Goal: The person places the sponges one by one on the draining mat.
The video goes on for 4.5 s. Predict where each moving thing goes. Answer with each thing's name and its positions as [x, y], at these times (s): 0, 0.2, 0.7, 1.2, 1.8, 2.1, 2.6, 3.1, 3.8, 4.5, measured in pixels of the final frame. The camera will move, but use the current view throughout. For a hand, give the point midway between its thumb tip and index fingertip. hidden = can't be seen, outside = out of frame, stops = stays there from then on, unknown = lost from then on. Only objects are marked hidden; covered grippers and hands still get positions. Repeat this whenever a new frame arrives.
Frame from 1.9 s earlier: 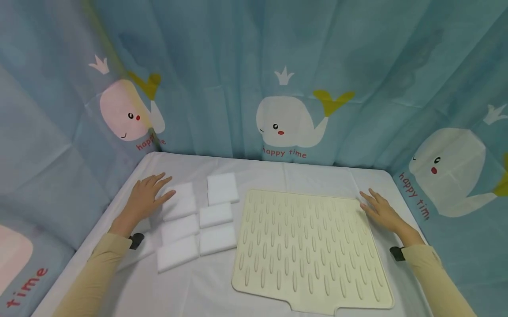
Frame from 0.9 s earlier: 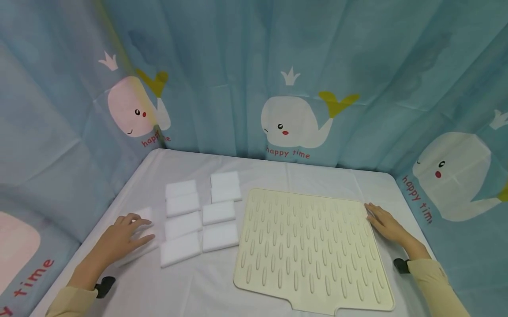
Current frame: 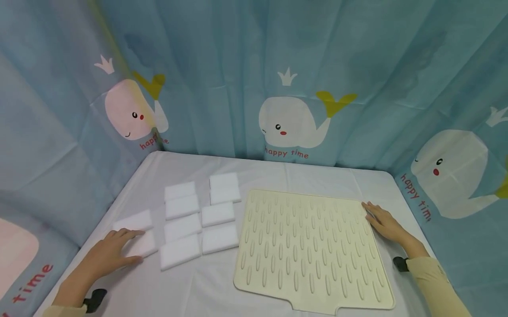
white rectangular sponge: [139, 246] [139, 244] [147, 232] [168, 223] [195, 216] [206, 213] [227, 207] [244, 202] [258, 196] [266, 198]
left hand: [135, 251] [136, 248] [144, 235] [166, 225] [194, 216] [205, 214] [226, 208] [243, 204] [257, 198] [265, 200]

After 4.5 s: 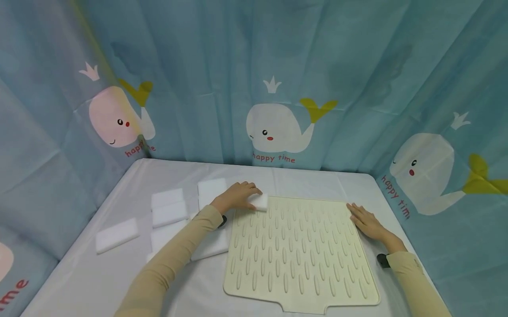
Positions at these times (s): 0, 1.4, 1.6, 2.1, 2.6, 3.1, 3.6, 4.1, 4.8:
left hand: [254, 203] [219, 204] [212, 204] [194, 207] [171, 212] [149, 224] [130, 237] [115, 244] [107, 241]

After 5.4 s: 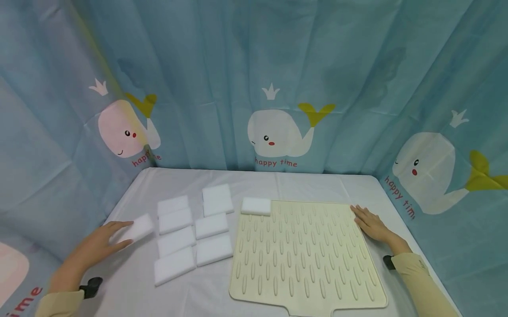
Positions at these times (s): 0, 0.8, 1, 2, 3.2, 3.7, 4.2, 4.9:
white rectangular sponge: [134, 231] [168, 213] [181, 212] [220, 213] [254, 222] stops
left hand: [125, 236] [159, 218] [172, 216] [213, 216] [247, 225] [249, 227] [241, 226] [218, 231]

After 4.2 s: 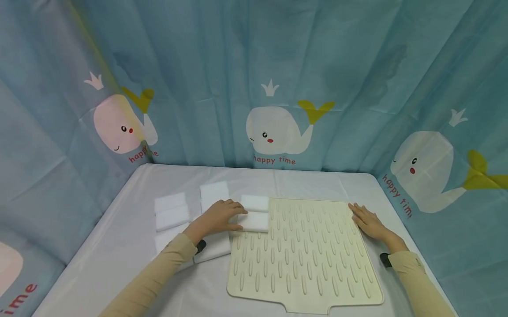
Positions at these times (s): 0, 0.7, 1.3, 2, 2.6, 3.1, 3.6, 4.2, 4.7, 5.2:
white rectangular sponge: [173, 263] [173, 263] [173, 263] [173, 263] [173, 263] [171, 261] [175, 250] [204, 239] [222, 239] [242, 242]
left hand: [239, 223] [216, 229] [193, 241] [177, 257] [176, 261] [174, 260] [178, 249] [208, 240] [227, 242] [246, 245]

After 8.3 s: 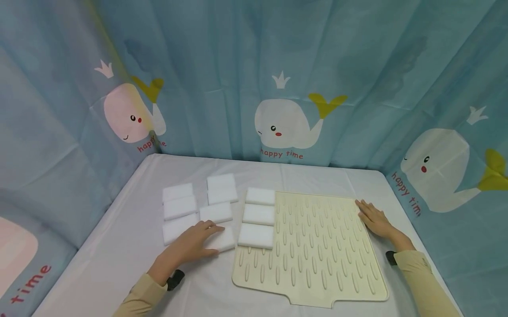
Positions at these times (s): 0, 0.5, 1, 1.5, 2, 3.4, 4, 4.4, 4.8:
white rectangular sponge: [218, 240] [221, 241] [236, 248] [252, 260] stops
left hand: [215, 243] [217, 244] [233, 253] [248, 265] [254, 268] [197, 235] [174, 233] [170, 232] [168, 233]

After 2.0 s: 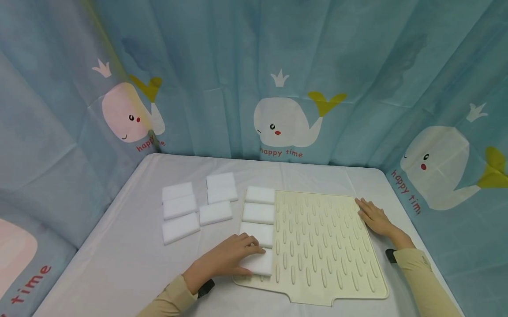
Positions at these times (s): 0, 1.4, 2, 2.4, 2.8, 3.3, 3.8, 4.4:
white rectangular sponge: [181, 227] [181, 227] [181, 227] [181, 227] [181, 227] [195, 220] [222, 215] [253, 212]
left hand: [253, 267] [196, 235] [174, 233] [170, 232] [168, 233] [184, 226] [212, 221] [242, 216]

